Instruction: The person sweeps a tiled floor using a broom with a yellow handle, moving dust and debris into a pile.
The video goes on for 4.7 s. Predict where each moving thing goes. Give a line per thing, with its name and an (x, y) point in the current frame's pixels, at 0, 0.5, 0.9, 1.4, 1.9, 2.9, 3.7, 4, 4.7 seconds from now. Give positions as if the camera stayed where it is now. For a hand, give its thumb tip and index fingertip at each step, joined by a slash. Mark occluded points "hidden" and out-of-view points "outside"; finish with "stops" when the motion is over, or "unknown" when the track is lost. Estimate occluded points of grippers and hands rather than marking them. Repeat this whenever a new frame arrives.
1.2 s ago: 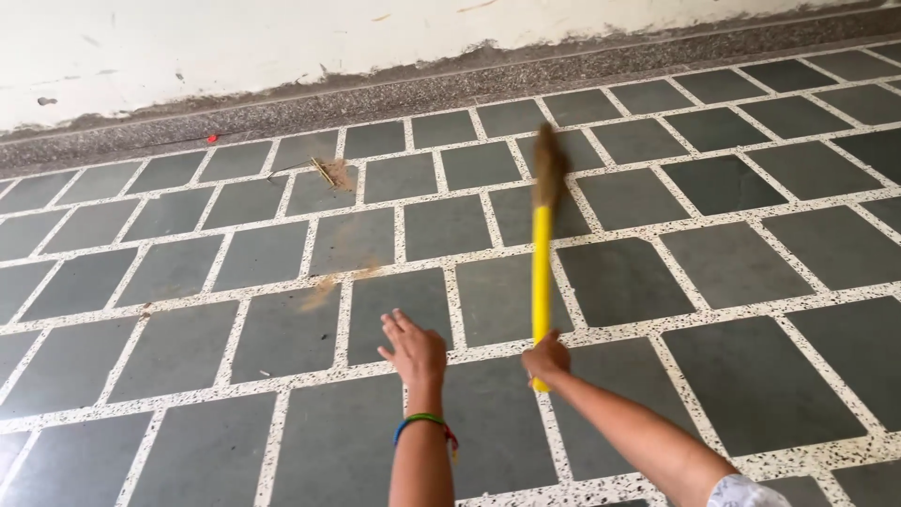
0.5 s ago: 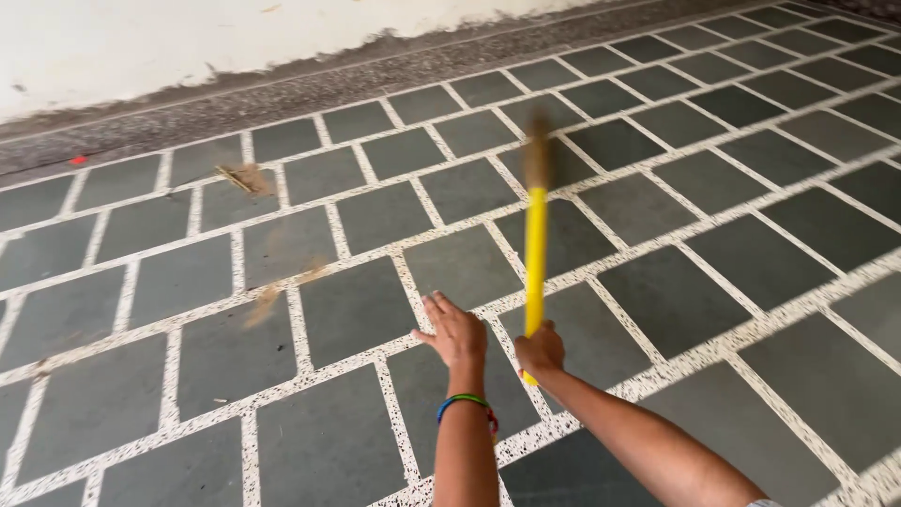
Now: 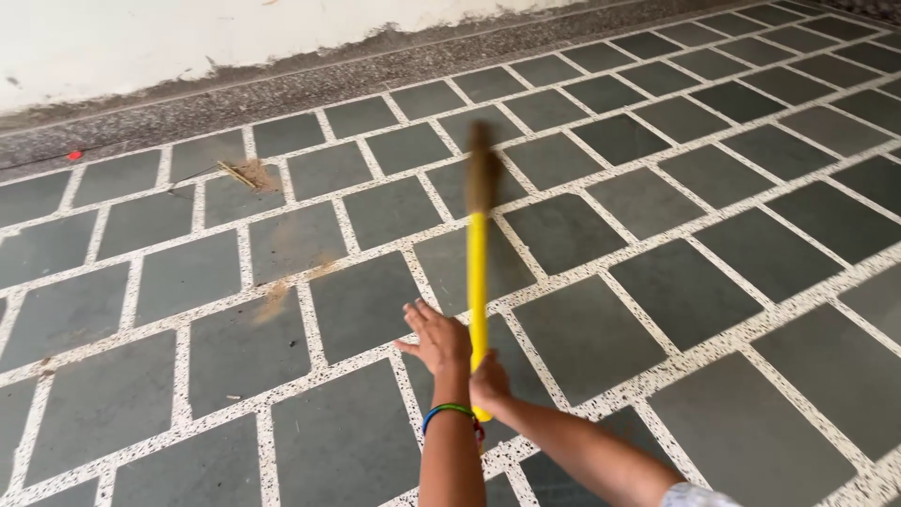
broom with yellow handle: (477, 265) (458, 231) (422, 260) (389, 237) (456, 242) (353, 263) (358, 234) (310, 270) (316, 229)
left hand: (444, 325)/(414, 301) (384, 323)/(355, 308) (337, 325)/(304, 313) (371, 323)/(340, 310) (337, 324)/(301, 313) (262, 349)/(222, 346) (305, 324)/(260, 318) (285, 338)/(237, 335) (243, 339)/(195, 335)
right hand: (463, 379)/(477, 364) (479, 320)/(488, 311) (421, 356)/(433, 340) (427, 329)/(432, 319) (433, 329)/(451, 317) (371, 355)/(382, 335) (386, 321)/(395, 312) (338, 351)/(349, 333) (335, 301)/(342, 300)

